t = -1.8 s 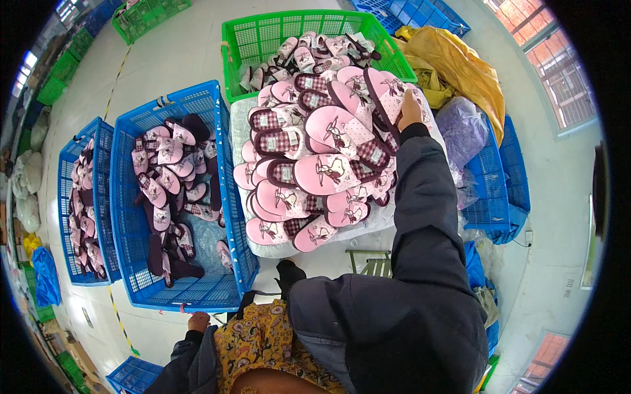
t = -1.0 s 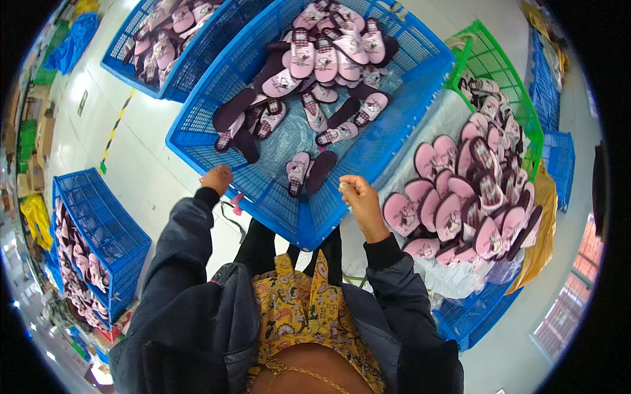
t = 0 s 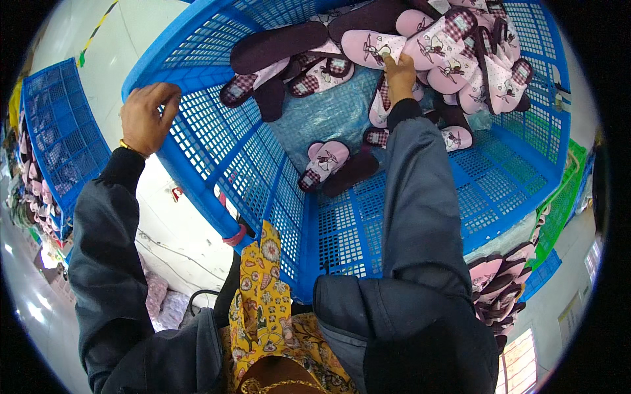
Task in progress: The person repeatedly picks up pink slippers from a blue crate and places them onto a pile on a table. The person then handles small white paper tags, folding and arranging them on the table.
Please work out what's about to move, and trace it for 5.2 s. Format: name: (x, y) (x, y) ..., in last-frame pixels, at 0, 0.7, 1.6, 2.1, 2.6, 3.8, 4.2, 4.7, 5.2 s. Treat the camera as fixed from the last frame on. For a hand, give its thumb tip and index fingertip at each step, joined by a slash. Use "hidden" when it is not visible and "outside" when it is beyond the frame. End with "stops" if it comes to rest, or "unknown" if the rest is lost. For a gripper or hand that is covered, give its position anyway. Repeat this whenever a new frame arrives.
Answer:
pink slipper with plaid insole: (380, 49) (332, 120) (337, 132) stops
pink slipper with plaid insole: (323, 164) (323, 164) (325, 162) (290, 129) (294, 120) (296, 114) stops
pink slipper with plaid insole: (315, 151) (315, 151) (315, 151) (315, 151) (315, 151) (334, 160) (325, 165) (334, 154) (339, 151)
pink slipper with dark purple sole: (350, 172) (350, 172) (350, 172) (350, 172) (350, 172) (350, 172) (352, 163) (358, 151) (368, 147)
left hand: (176, 96)/(175, 94) (168, 98)/(168, 95) (165, 97)/(165, 92) (160, 99)/(160, 95) (158, 98)/(159, 94) (151, 95)/(153, 90) stops
right hand: (383, 54)/(389, 58) (325, 123)/(328, 128) (318, 162)/(319, 159) (299, 131)/(307, 128) (302, 125)/(305, 128) (328, 167)/(341, 160) (323, 169)/(327, 159) (334, 160)/(345, 147) (359, 160)/(372, 161)

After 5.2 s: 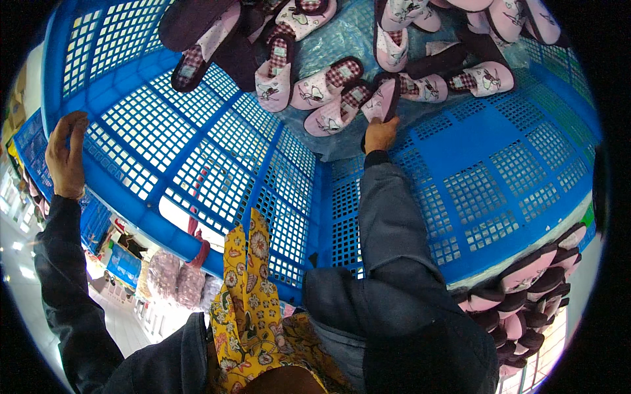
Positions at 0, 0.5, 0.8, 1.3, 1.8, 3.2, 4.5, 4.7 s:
pink slipper with plaid insole: (326, 84) (326, 84) (326, 84) (326, 84) (308, 90) (300, 123) outside outside
pink slipper with dark purple sole: (383, 98) (339, 82) (340, 82) (320, 58) (331, 60) (332, 70) outside outside
left hand: (78, 125)/(81, 118) (81, 123)/(83, 117) (80, 123)/(83, 117) (79, 126)/(83, 118) (77, 127)/(82, 121) (91, 114)/(91, 110) outside/(398, 381) (355, 347)/(356, 321)
right hand: (374, 116)/(391, 115) (365, 115)/(375, 114) (350, 83)/(374, 75) (332, 69)/(326, 55) (316, 90)/(335, 79) (322, 101)/(327, 94) outside outside

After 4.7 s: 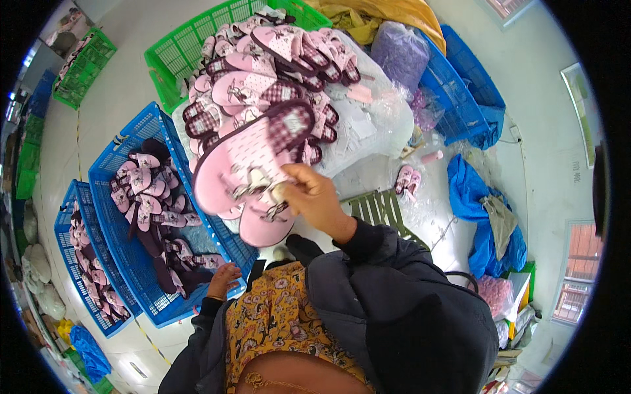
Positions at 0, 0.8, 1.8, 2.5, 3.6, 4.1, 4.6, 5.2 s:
pink slipper with plaid insole: (266, 215) (292, 181) (243, 54) (209, 94) hidden hidden hidden hidden
pink slipper with dark purple sole: (252, 158) (297, 133) (241, 77) (224, 132) hidden hidden hidden hidden
pink slipper with plaid insole: (167, 222) (167, 222) (167, 222) (167, 222) (161, 228) (172, 256) (174, 268) (174, 268)
left hand: (229, 270)/(232, 265) (236, 292)/(234, 289) (272, 295)/(272, 295) (212, 312)/(214, 312) (167, 315)/(166, 314) stops
right hand: (280, 190)/(277, 173) (317, 151)/(314, 149) (261, 67)/(271, 68) (194, 229)/(195, 227) (174, 218)/(166, 215) (197, 248)/(196, 245) (195, 236)/(190, 231) (196, 222)/(196, 220)

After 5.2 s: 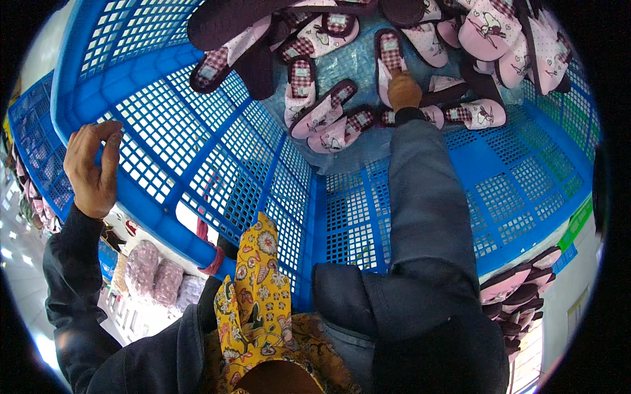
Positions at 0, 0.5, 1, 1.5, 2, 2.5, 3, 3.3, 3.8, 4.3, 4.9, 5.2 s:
pink slipper with plaid insole: (300, 89) (300, 89) (300, 89) (300, 89) (300, 89) (300, 89) (300, 89) (300, 89) (313, 99) (315, 98) (330, 108) (330, 108)
pink slipper with plaid insole: (323, 109) (323, 109) (323, 109) (309, 147) (306, 146) outside (458, 204) (441, 195) (444, 193) (445, 190) (450, 196) (450, 195)
pink slipper with plaid insole: (391, 67) (320, 93) (321, 91) (316, 94) (315, 97) (358, 134) (477, 162) (466, 160) (471, 160) (472, 158) (488, 170) (488, 165)
pink slipper with plaid insole: (321, 36) (321, 36) (321, 36) (321, 36) (321, 36) (321, 36) (321, 36) (321, 36) (321, 36) (321, 36) (322, 34) (333, 62)
left hand: (112, 138)/(115, 129) (112, 137)/(114, 130) (108, 141)/(110, 135) (110, 130)/(111, 120) (108, 127)/(110, 116) (153, 144)/(150, 129) (296, 102)/(299, 89) (333, 144)/(345, 137) (306, 106)/(308, 91) (300, 98)/(299, 86) (310, 31)/(306, 38) (315, 63)/(313, 67)
right hand: (390, 79)/(392, 76) (315, 97)/(322, 98) (322, 109)/(336, 96) (316, 115)/(321, 104) (307, 115)/(316, 103) (372, 166)/(373, 156) (468, 194)/(484, 180) (466, 197)/(486, 182) (476, 199)/(495, 189) (477, 197)/(491, 187) (477, 204)/(494, 199) (477, 201)/(493, 195)

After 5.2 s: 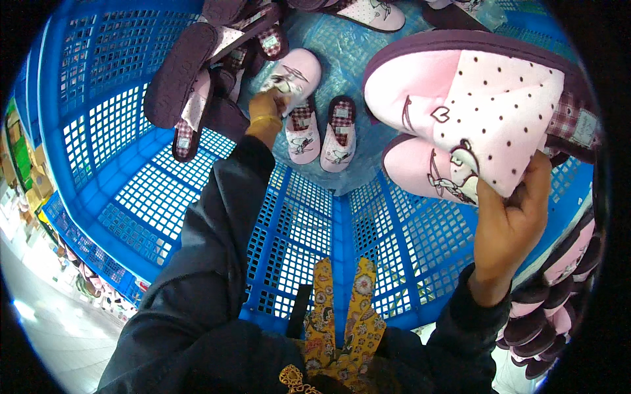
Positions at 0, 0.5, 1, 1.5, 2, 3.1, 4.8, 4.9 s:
pink slipper with plaid insole: (302, 132) (302, 132) (303, 126) (297, 126) outside outside (419, 364) (427, 364)
pink slipper with plaid insole: (444, 172) (452, 168) (438, 176) (451, 190) outside (467, 372) (534, 301) (534, 298)
pink slipper with plaid insole: (478, 103) (472, 105) (461, 120) (512, 108) outside (488, 367) (536, 308) (538, 304)
pink slipper with plaid insole: (289, 82) (277, 107) (273, 122) (290, 170) hidden (321, 348) (401, 346) (407, 348)
left hand: (279, 90)/(279, 95) (279, 114)/(282, 103) (283, 133)/(292, 117) (281, 140)/(280, 143) (236, 359)/(233, 328) (301, 357)/(292, 352) (384, 354)/(386, 354) (391, 358)/(391, 359)
right hand: (486, 164)/(506, 144) (498, 154)/(518, 128) (494, 157)/(519, 129) (476, 160)/(491, 143) outside (475, 372)/(483, 364) (528, 308)/(532, 304) (530, 303)/(534, 300)

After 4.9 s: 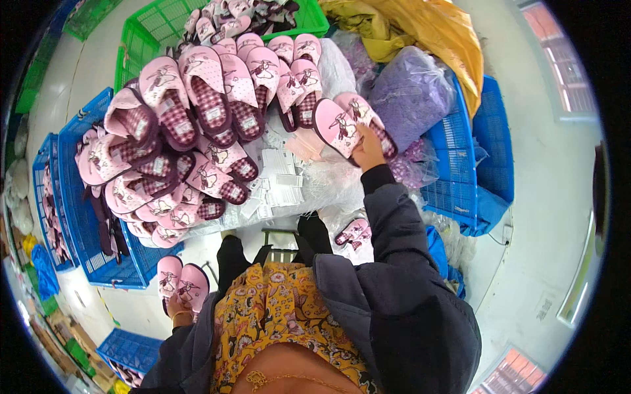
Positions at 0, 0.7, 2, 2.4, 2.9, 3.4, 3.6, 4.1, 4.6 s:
pink slipper with plaid insole: (170, 280) (192, 270) (228, 244) (260, 230) (267, 195) (258, 203) (252, 200) stops
pink slipper with plaid insole: (365, 121) (345, 99) (339, 111) stops
pink slipper with plaid insole: (192, 288) (209, 282) (252, 256) (288, 221) (292, 183) (286, 194) (280, 193) (282, 199) (282, 202)
small pale pink paper tag: (305, 146) (305, 146) (305, 146) (305, 146) (305, 146) (305, 146) (296, 140) (297, 151) (302, 239)
left hand: (172, 292)/(175, 294) (191, 282)/(195, 284) (224, 266)/(227, 261) (258, 240)/(269, 232) (278, 194)/(283, 182) (284, 205)/(273, 191) (278, 197)/(271, 191) (275, 211)/(261, 193) (300, 229)/(305, 223)
right hand: (356, 139)/(353, 130) (352, 108)/(354, 109) (288, 242)/(282, 230) (302, 224)/(301, 207) (310, 176)/(311, 167) (305, 151)/(306, 149) (303, 148)/(305, 146) (307, 155)/(309, 154) (316, 236)/(315, 235)

